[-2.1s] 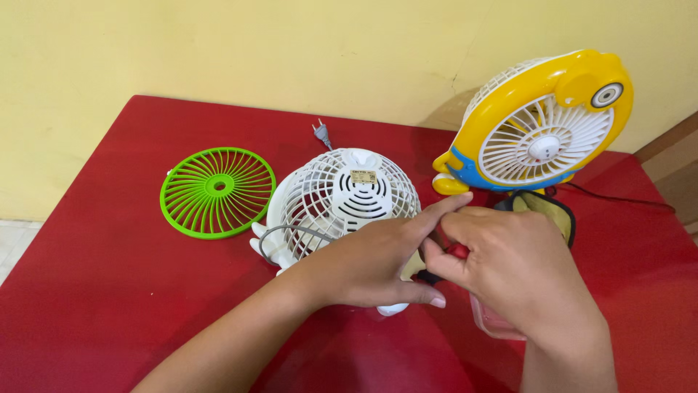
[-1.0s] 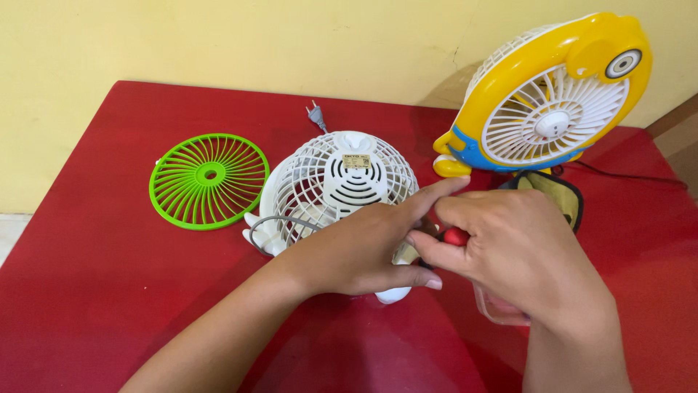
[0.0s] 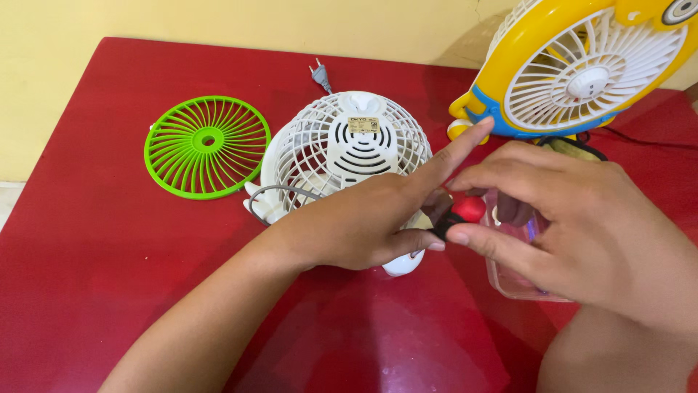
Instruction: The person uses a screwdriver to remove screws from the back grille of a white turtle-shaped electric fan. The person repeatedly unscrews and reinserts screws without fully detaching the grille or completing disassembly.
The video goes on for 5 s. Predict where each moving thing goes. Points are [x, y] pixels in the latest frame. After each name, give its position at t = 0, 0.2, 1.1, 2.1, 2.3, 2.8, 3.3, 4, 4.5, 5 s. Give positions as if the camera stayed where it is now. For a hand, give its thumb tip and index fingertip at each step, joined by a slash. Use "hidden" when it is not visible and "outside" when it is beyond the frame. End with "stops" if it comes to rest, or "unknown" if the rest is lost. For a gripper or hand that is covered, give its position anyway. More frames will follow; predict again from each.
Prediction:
red and black screwdriver: [452, 218] [456, 224] [510, 192] [479, 190] [480, 195] [491, 231] [479, 259] [444, 236] [428, 225] [430, 236]
left hand: [442, 249]/[480, 118] [431, 248]/[485, 138] [435, 208]/[416, 113] [352, 219]/[399, 168] [357, 236]/[394, 174] [364, 250]/[381, 122] [356, 254]/[385, 131] [379, 223]/[415, 161] [385, 240]/[422, 169] [386, 239]/[423, 174]
right hand: [465, 243]/[469, 202] [480, 243]/[465, 205] [542, 182]/[550, 154] [514, 194]/[492, 163] [516, 198]/[496, 161] [503, 234]/[493, 197] [530, 273]/[498, 233] [477, 255]/[456, 220] [472, 261]/[430, 228] [440, 261]/[433, 220]

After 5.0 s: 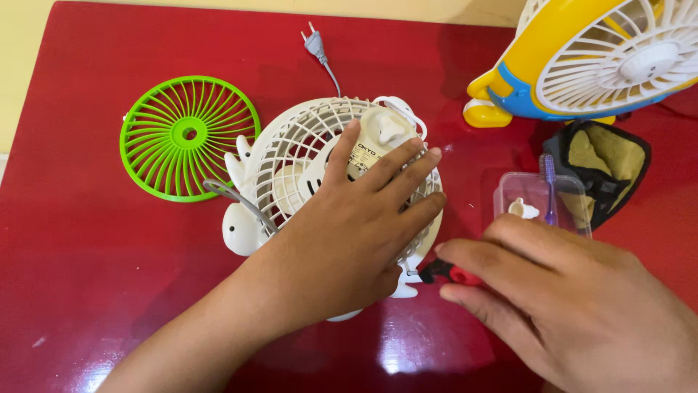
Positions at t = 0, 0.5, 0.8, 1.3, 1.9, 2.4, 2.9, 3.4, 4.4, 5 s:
white turtle-shaped fan: [340, 196] [339, 205] [345, 211] [346, 193] [343, 196] [345, 198] [341, 205] [340, 211] [337, 210] [340, 202]
red and black screwdriver: [445, 272] [469, 251] [462, 252] [466, 247] [462, 248] [459, 247] [461, 250] [462, 254] [462, 278] [473, 244]
left hand: [393, 267]/[437, 195] [447, 315]/[517, 170] [473, 294]/[544, 153] [460, 296]/[536, 160] [452, 271]/[524, 125] [463, 301]/[521, 134] [456, 283]/[520, 128] [457, 288]/[520, 133] [450, 281]/[533, 126] [455, 315]/[530, 147]
right hand: [455, 303]/[449, 253] [435, 275]/[500, 255] [464, 293]/[487, 219] [480, 267]/[494, 227] [487, 270]/[496, 210] [473, 271]/[483, 219] [464, 255]/[500, 236] [499, 270]/[476, 241] [494, 307]/[457, 274] [472, 262]/[537, 243]

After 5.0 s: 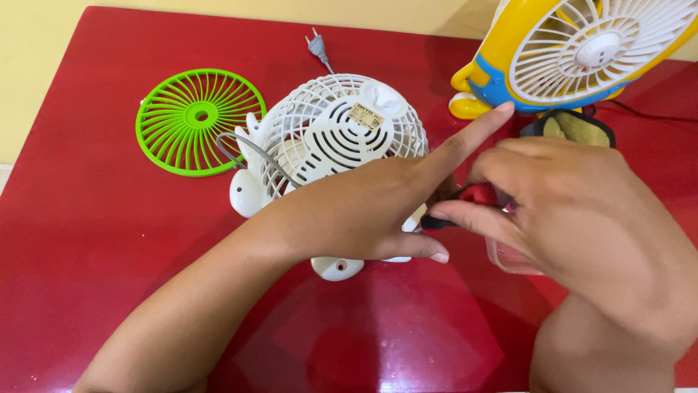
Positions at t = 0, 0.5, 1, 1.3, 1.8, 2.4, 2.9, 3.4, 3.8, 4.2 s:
red and black screwdriver: [453, 207] [437, 199] [447, 207] [442, 198] [442, 209] [432, 205] [457, 200] [444, 209] [442, 202] [458, 203]
left hand: [437, 264]/[491, 110] [428, 226]/[471, 74] [440, 254]/[496, 99] [437, 241]/[481, 97] [435, 243]/[488, 95] [422, 218]/[475, 76] [436, 236]/[477, 95] [450, 252]/[491, 95] [433, 227]/[477, 80] [448, 257]/[487, 102]
right hand: [452, 223]/[507, 203] [432, 232]/[465, 180] [440, 225]/[483, 204] [428, 226]/[482, 201] [458, 237]/[465, 189] [466, 224]/[445, 188] [440, 221]/[502, 198] [453, 225]/[486, 202] [461, 223]/[468, 185] [437, 226]/[471, 190]

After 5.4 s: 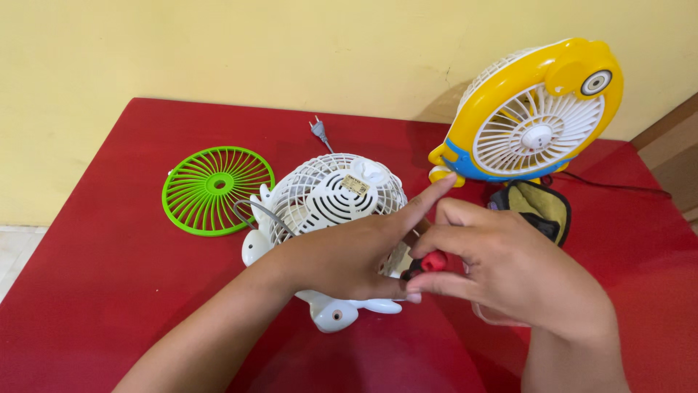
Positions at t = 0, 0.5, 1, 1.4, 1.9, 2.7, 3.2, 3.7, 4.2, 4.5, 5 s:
red and black screwdriver: [422, 266] [412, 260] [425, 260] [416, 261] [406, 263] [411, 254] [423, 248] [409, 259] [415, 256] stops
left hand: [423, 305]/[447, 172] [409, 288]/[427, 162] [425, 303]/[440, 167] [415, 299]/[440, 165] [400, 288]/[426, 164] [406, 278]/[437, 165] [418, 292]/[430, 166] [396, 272]/[425, 169] [414, 293]/[432, 167] [402, 275]/[429, 165] [408, 282]/[435, 165]
right hand: [422, 296]/[427, 262] [423, 284]/[413, 249] [405, 277]/[448, 253] [425, 283]/[429, 253] [420, 284]/[405, 258] [419, 272]/[415, 240] [397, 264]/[456, 251] [426, 267]/[408, 247] [415, 280]/[426, 252] [420, 276]/[412, 243] [412, 271]/[424, 240]

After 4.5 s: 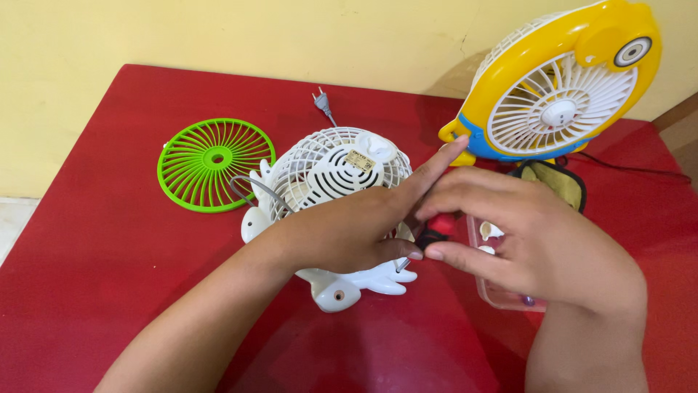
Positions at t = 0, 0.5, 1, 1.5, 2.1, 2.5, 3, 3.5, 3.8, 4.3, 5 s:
white turtle-shaped fan: [337, 205] [336, 204] [340, 204] [343, 204] [337, 207] [334, 207] [331, 201] [332, 201] [332, 202] [332, 198] [325, 194]
left hand: [417, 255]/[453, 138] [422, 263]/[460, 138] [428, 269]/[463, 144] [420, 255]/[461, 145] [427, 268]/[452, 142] [417, 258]/[454, 142] [415, 268]/[454, 148] [413, 270]/[446, 150] [416, 262]/[441, 144] [414, 270]/[458, 144] [417, 274]/[454, 144]
right hand: [436, 257]/[429, 222] [428, 251]/[443, 219] [407, 238]/[434, 189] [456, 252]/[442, 220] [415, 242]/[450, 219] [447, 267]/[441, 229] [425, 259]/[429, 232] [403, 247]/[481, 231] [414, 256]/[461, 229] [462, 245]/[420, 223] [433, 249]/[446, 222]

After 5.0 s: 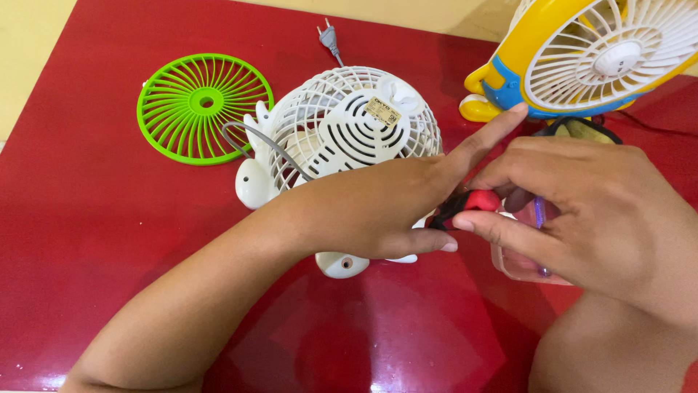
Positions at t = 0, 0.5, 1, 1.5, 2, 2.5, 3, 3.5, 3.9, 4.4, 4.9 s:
white turtle-shaped fan: [348, 158] [347, 163] [350, 161] [349, 166] [350, 174] [352, 187] [355, 173] [353, 153] stops
red and black screwdriver: [456, 209] [463, 218] [456, 208] [445, 227] [437, 243] [465, 231] [461, 208] [460, 205] [463, 206] [448, 217] [450, 207]
left hand: [448, 253]/[513, 102] [445, 246]/[496, 97] [434, 230]/[506, 92] [418, 249]/[505, 125] [432, 222]/[496, 126] [436, 212]/[517, 102] [371, 251]/[398, 221] [357, 250]/[379, 232] [361, 248]/[381, 232] [360, 251]/[379, 236] [361, 253]/[379, 234]
right hand: [471, 226]/[488, 196] [450, 223]/[531, 216] [476, 235]/[477, 190] [491, 266]/[471, 255] [469, 210]/[447, 213] [469, 239]/[463, 216] [441, 214]/[456, 173] [437, 215]/[475, 166] [433, 217]/[459, 183] [483, 229]/[450, 190] [499, 193]/[447, 171]

